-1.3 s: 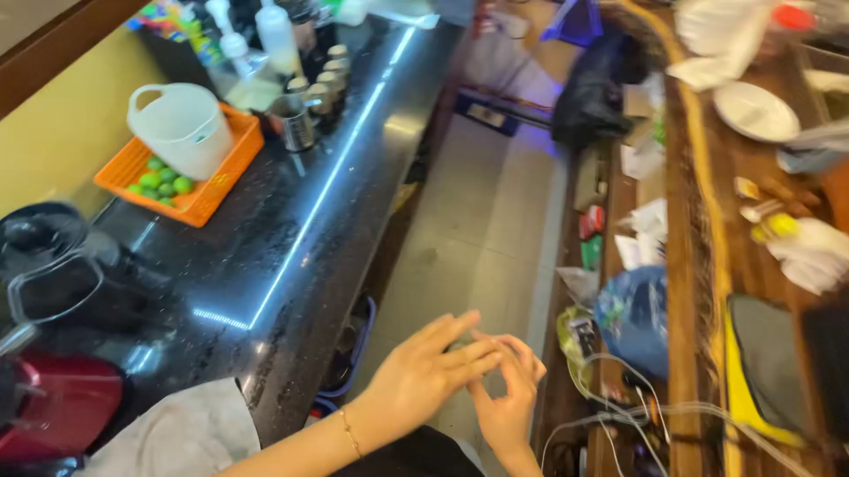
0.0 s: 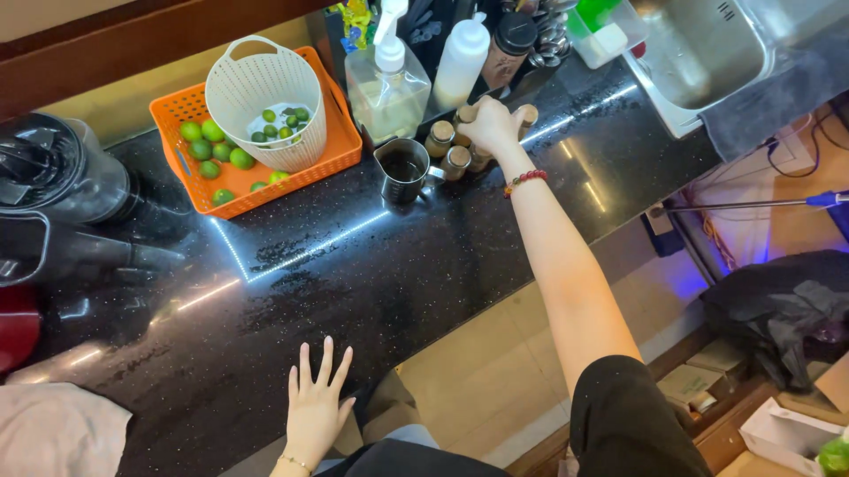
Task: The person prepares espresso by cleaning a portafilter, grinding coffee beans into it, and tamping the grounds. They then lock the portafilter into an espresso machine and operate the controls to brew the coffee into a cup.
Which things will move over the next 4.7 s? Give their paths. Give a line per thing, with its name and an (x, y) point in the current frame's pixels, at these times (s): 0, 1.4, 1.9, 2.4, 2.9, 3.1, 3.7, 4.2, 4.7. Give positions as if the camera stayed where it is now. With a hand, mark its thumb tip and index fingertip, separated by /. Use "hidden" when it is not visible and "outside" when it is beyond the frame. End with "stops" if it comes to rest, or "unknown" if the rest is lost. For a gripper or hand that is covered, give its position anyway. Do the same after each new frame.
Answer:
right hand: (459, 127)/(476, 111) outside unknown

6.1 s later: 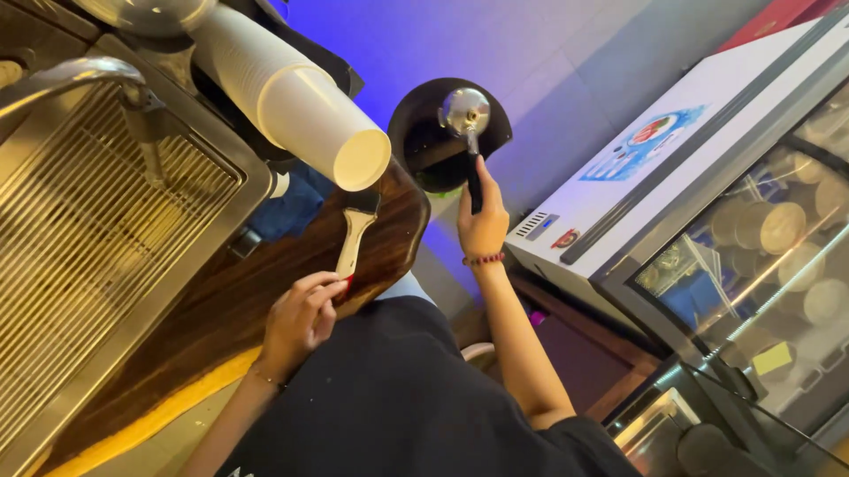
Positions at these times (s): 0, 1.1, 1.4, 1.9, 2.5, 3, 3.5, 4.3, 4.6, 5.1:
steel portafilter with black handle: (471, 139) (470, 203) (456, 189) (430, 154) (425, 128) (423, 144) (421, 159) (408, 154) (416, 153) (398, 139)
cream brush with red tip and dark bristles: (353, 241) (524, 236) (561, 235) (575, 97) (543, 103) (554, 101) (540, 100) (566, 109) (534, 97) (535, 108)
left hand: (329, 298)/(338, 282) (438, 255)/(448, 248) (436, 237)/(437, 224) (418, 194)/(410, 173) (407, 160)/(396, 147) (412, 168)/(391, 166) (418, 180)/(396, 191) (406, 183)/(388, 182) (412, 183)/(399, 182) (395, 168)/(378, 164)
right hand: (461, 190)/(472, 160) (418, 246)/(406, 235) (528, 247)/(529, 238) (516, 145)/(510, 139) (490, 144)/(485, 141) (488, 141)/(484, 139) (476, 143)/(474, 143) (519, 154)/(521, 143) (487, 153)/(485, 138) (493, 160)/(494, 166)

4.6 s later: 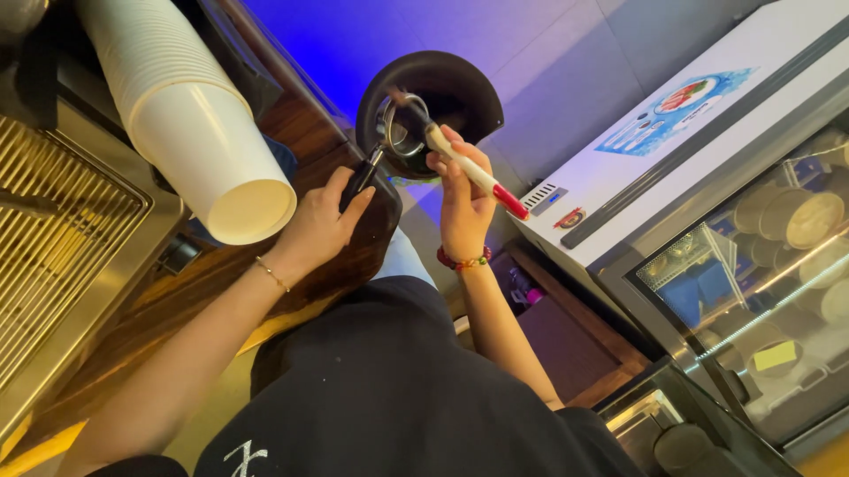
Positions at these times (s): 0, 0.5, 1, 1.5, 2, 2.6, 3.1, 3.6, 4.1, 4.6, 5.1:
steel portafilter with black handle: (381, 150) (360, 131) (372, 152) (368, 186) (370, 179) (363, 174) (320, 291) outside outside outside outside
cream brush with red tip and dark bristles: (459, 156) (474, 167) (466, 185) (510, 173) (469, 230) (518, 214) (468, 232) (288, 282) (280, 277) stops
left hand: (369, 191)/(356, 187) (350, 172)/(334, 163) (357, 192)/(351, 186) (352, 219)/(347, 225) (358, 214)/(345, 202) (357, 209)/(344, 204) (311, 328)/(314, 331) outside outside outside outside
right hand: (454, 162)/(453, 143) (458, 174)/(461, 179) (464, 181)/(467, 190) (489, 180)/(499, 186) (462, 231)/(466, 238) (481, 221)/(502, 230) (429, 244)/(436, 247) (273, 311)/(241, 301) outside outside outside

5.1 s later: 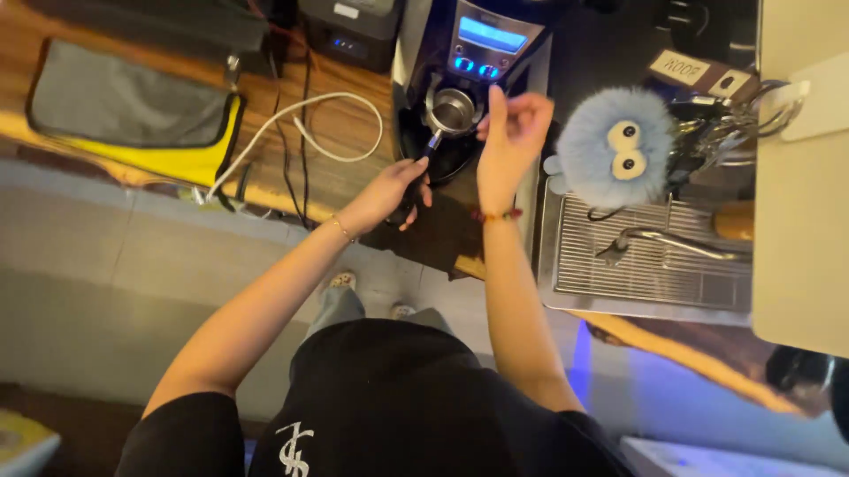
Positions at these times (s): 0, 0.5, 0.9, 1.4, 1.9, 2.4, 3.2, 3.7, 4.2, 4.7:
left hand: (423, 161)/(425, 184) (416, 155)/(414, 174) (417, 158)/(407, 176) (420, 156)/(421, 187) (418, 158)/(415, 187) (416, 163)/(412, 193) (416, 158)/(411, 190) (418, 168)/(416, 198) (414, 156)/(411, 186) (416, 172)/(413, 203)
right hand: (499, 99)/(512, 108) (466, 168)/(469, 168) (401, 204)/(414, 185) (426, 199)/(415, 206) (428, 182)/(406, 207) (428, 184)/(408, 207) (424, 182)/(408, 204) (421, 193)/(413, 206) (424, 187)/(413, 193) (420, 189)/(412, 205)

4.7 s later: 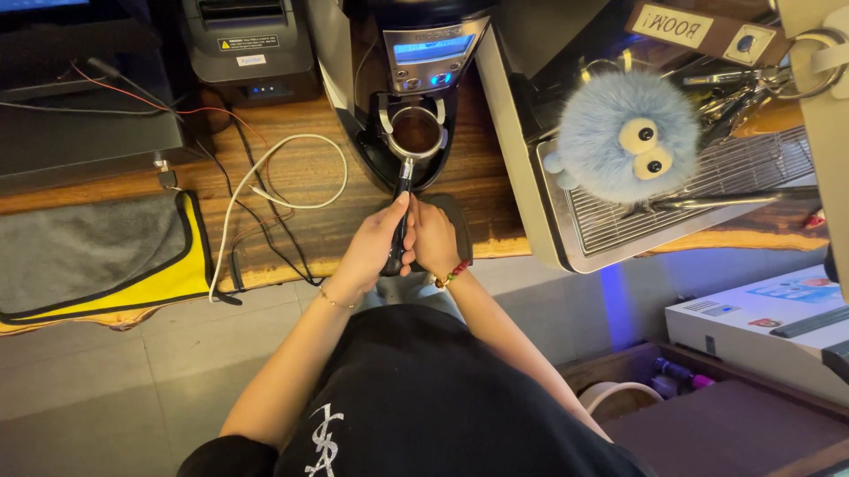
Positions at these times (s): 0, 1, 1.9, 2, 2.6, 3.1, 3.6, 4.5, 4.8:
left hand: (400, 195)/(409, 225) (397, 185)/(405, 212) stops

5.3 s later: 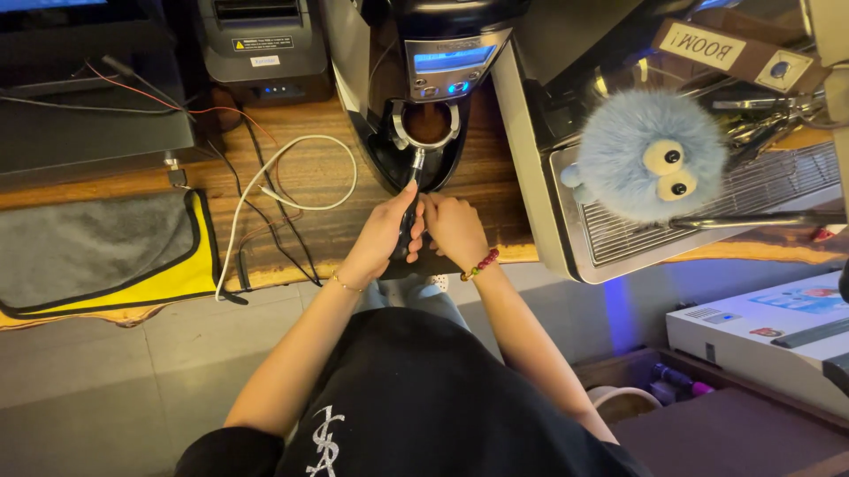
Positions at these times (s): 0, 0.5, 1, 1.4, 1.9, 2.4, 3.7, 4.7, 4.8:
steel portafilter with black handle: (419, 156) (417, 158) (415, 157) (417, 156) (417, 158) (417, 161) (413, 299) stops
shiny metal tamper: hidden hidden hidden hidden hidden (432, 232) (454, 252) (399, 291) (399, 289)
left hand: (410, 186)/(420, 215) (411, 187)/(419, 214) (410, 187)/(416, 213) (409, 185)/(417, 214) (411, 187)/(421, 213) (410, 187)/(418, 215) (414, 319)/(421, 344) (411, 322)/(413, 351) (412, 320)/(416, 349)
right hand: (426, 199)/(419, 212) (427, 199)/(419, 197) (428, 201)/(422, 193) (428, 196)/(421, 198) (429, 191)/(422, 216) (432, 200)/(432, 229) (460, 211)/(464, 250) (385, 265)/(410, 294) (388, 256)/(410, 289)

